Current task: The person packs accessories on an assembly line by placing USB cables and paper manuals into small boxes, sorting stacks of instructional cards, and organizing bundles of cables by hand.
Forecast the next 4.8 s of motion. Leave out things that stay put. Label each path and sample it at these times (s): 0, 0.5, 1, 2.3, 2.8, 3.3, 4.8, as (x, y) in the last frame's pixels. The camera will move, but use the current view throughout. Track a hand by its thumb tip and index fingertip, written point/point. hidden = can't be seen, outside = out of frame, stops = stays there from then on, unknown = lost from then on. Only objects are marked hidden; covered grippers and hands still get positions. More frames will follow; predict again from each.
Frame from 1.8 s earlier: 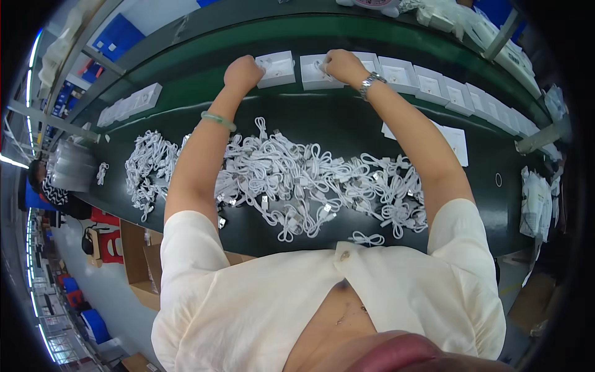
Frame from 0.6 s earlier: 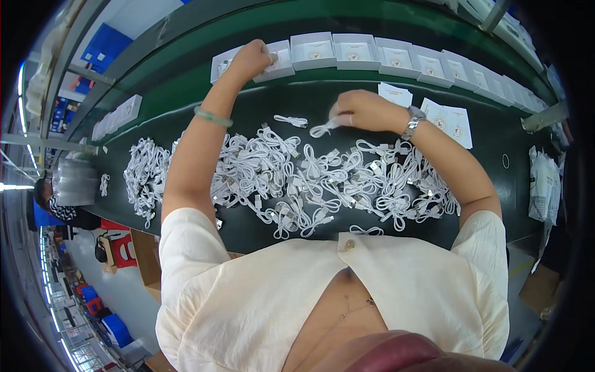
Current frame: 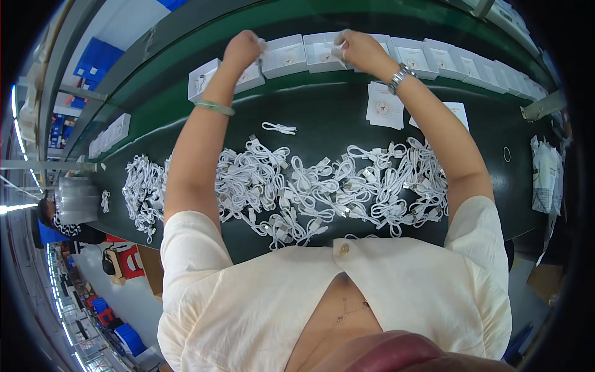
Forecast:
coiled white USB cable: (235, 73) (218, 80) (218, 80) hidden hidden hidden hidden
coiled white USB cable: (338, 51) (300, 53) (293, 57) (293, 57) (293, 57) hidden hidden
coiled white USB cable: (260, 59) (213, 77) (159, 107) (159, 107) (159, 107) hidden hidden
coiled white USB cable: (279, 128) (279, 128) (279, 120) (264, 64) (241, 70) hidden hidden
coiled white USB cable: hidden hidden (268, 154) hidden (211, 78) hidden hidden
coiled white USB cable: hidden hidden hidden hidden (181, 135) (283, 102) (385, 60)
coiled white USB cable: hidden hidden hidden hidden (250, 144) (328, 112) (381, 55)
small white open box: (374, 49) (374, 49) (374, 49) (230, 73) (209, 85) stops
small white open box: (413, 58) (413, 58) (413, 58) (268, 62) (242, 72) stops
left hand: (262, 47)/(256, 46) (254, 54)/(251, 47) (268, 162)/(272, 151) (224, 73)/(222, 72) (196, 130)/(184, 128) (267, 92)/(266, 91) (366, 92)/(362, 96)
right hand: (336, 51)/(339, 45) (305, 50)/(305, 45) (286, 123)/(288, 113) (260, 65)/(267, 65) (257, 141)/(239, 146) (343, 115)/(345, 104) (453, 59)/(451, 59)

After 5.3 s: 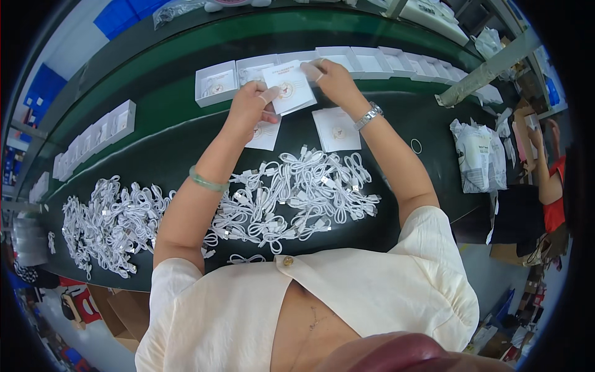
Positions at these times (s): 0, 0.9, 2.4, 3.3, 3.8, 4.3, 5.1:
coiled white USB cable: hidden hidden hidden (195, 197) (190, 135) hidden hidden
coiled white USB cable: hidden hidden hidden (233, 179) (241, 181) (242, 64) (226, 80)
white instruction card: (289, 86) (286, 72) (231, 84) (231, 84) (231, 84) hidden hidden
small bunch of instruction cards: (292, 97) (327, 49) (328, 58) hidden hidden hidden hidden
left hand: (278, 90)/(272, 94) (285, 88)/(278, 85) (211, 115)/(208, 109) (200, 201)/(195, 190) (182, 140)/(179, 142) (201, 87)/(201, 77) (198, 79)/(199, 75)
right hand: (303, 67)/(310, 75) (334, 47)/(336, 45) (340, 49)/(343, 44) (252, 195)/(243, 178) (246, 183)/(248, 180) (246, 62)/(248, 63) (254, 134)/(254, 129)

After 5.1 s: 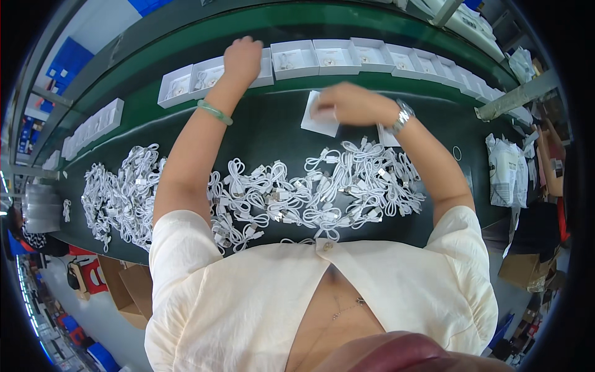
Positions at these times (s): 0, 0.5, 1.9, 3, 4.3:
coiled white USB cable: hidden (322, 169) (330, 40) hidden (272, 49)
coiled white USB cable: hidden hidden hidden (300, 183) (321, 44)
small white open box: (294, 59) (268, 62) (139, 96) stops
small white open box: (336, 56) (336, 56) (336, 56) (336, 56) (241, 57)
left hand: (255, 57)/(255, 53) (266, 77)/(259, 71) (252, 135)/(250, 125) (255, 74)/(264, 74) (244, 82)/(240, 76)
right hand: (320, 117)/(317, 113) (329, 171)/(323, 162) (330, 38)/(327, 33) (326, 180)/(316, 164) (338, 137)/(326, 125)

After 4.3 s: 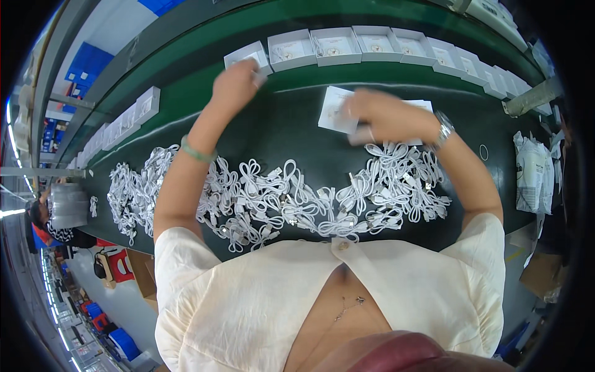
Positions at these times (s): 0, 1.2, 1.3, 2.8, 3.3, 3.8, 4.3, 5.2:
coiled white USB cable: hidden (392, 39) (392, 37) (300, 46) (300, 46) (300, 46) hidden hidden
coiled white USB cable: hidden hidden hidden (339, 154) (367, 54) (321, 47) hidden hidden
coiled white USB cable: hidden hidden hidden (380, 163) (397, 124) (409, 50) hidden hidden
small white open box: hidden hidden hidden (445, 61) (445, 61) (445, 61) (340, 47) (221, 68)
small white open box: hidden hidden hidden (474, 73) (474, 73) (474, 73) (379, 48) (255, 62)
left hand: (261, 81)/(257, 75) (342, 41)/(337, 34) (341, 41)/(338, 34) (367, 145)/(360, 148) (376, 40)/(372, 42) (371, 37)/(365, 29) (344, 63)/(334, 55) (232, 72)/(235, 66)
right hand: (356, 137)/(344, 124) (387, 42)/(390, 48) (388, 33)/(392, 40) (390, 170)/(387, 162) (403, 131)/(400, 125) (413, 43)/(416, 45) (362, 48)/(369, 53) (269, 51)/(271, 46)

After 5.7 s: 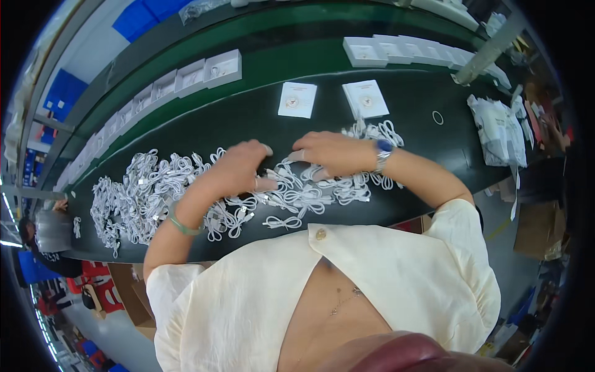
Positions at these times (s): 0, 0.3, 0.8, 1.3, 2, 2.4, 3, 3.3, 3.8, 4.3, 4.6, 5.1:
coiled white USB cable: (266, 182) (281, 169) (293, 143) (327, 51) (314, 54) (307, 55) (301, 46) (301, 46) (301, 46) (301, 46) hidden hidden
coiled white USB cable: (296, 156) (316, 162) (370, 128) (373, 38) (358, 42) (358, 42) (358, 42) (358, 42) (358, 42) (358, 42) hidden hidden
coiled white USB cable: hidden hidden hidden (313, 142) (313, 142) (313, 142) (318, 143) (337, 86) (346, 63) (353, 43) stops
coiled white USB cable: hidden hidden hidden hidden hidden (392, 139) (394, 116) (402, 91) (384, 47) hidden hidden hidden
coiled white USB cable: hidden hidden hidden hidden hidden hidden hidden hidden hidden hidden (352, 132) (362, 86)
coiled white USB cable: hidden hidden hidden hidden hidden hidden hidden hidden hidden hidden (386, 141) (407, 143)
small white open box: (364, 51) (364, 51) (364, 51) (364, 51) (336, 54) (316, 52) (320, 37) stops
left hand: (271, 185)/(268, 156) (273, 164)/(267, 156) (288, 133)/(284, 128) (323, 56)/(317, 52) (326, 58)/(319, 55) (307, 54)/(300, 52) (311, 147)/(311, 139) (327, 96)/(331, 91) (358, 44)/(355, 36) (360, 88)/(361, 85) (343, 133)/(348, 130) (356, 89)/(363, 83)
right hand: (310, 173)/(298, 158) (314, 147)/(312, 139) (357, 92)/(351, 98) (365, 39)/(365, 40) (388, 122)/(391, 121) (390, 136)/(396, 129) (400, 119)/(399, 109) (403, 94)/(403, 90) (384, 44)/(387, 44) (390, 95)/(399, 95) (385, 143)/(390, 141) (398, 138)/(403, 135)

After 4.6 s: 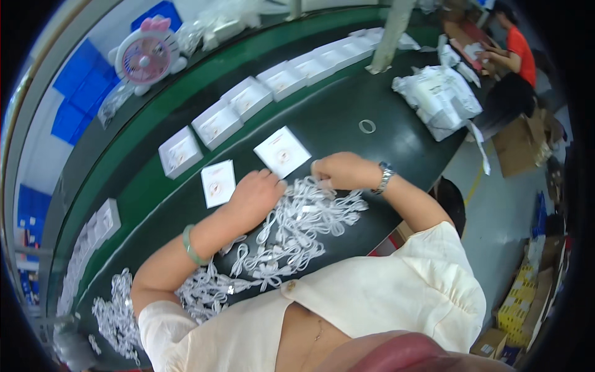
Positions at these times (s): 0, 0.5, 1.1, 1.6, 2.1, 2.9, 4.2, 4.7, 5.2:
coiled white USB cable: (283, 191) (272, 142) (263, 81) hidden hidden hidden hidden hidden hidden
coiled white USB cable: (321, 181) (344, 171) (309, 48) (311, 57) hidden hidden hidden hidden hidden
coiled white USB cable: hidden hidden hidden hidden hidden hidden (221, 252) (229, 184) (278, 93)
coiled white USB cable: hidden hidden hidden hidden hidden hidden (263, 225) (290, 88) (318, 52)
small white open box: hidden hidden (299, 71) (286, 77) (248, 96) (161, 168) (145, 179) stops
small white open box: hidden hidden hidden (309, 64) (280, 77) (189, 143) (167, 155) stops
left hand: (274, 196)/(278, 190) (267, 149)/(273, 136) (266, 75)/(265, 71) (280, 79)/(274, 77) (248, 111)/(249, 106) (163, 183)/(166, 176) (226, 242)/(220, 240) (228, 175)/(238, 178) (280, 87)/(276, 87)
right hand: (321, 185)/(326, 179) (334, 171)/(338, 164) (306, 45)/(308, 44) (310, 57)/(310, 58) (269, 82)/(278, 79) (182, 143)/(195, 141) (274, 225)/(261, 217) (295, 85)/(296, 92) (319, 49)/(323, 49)

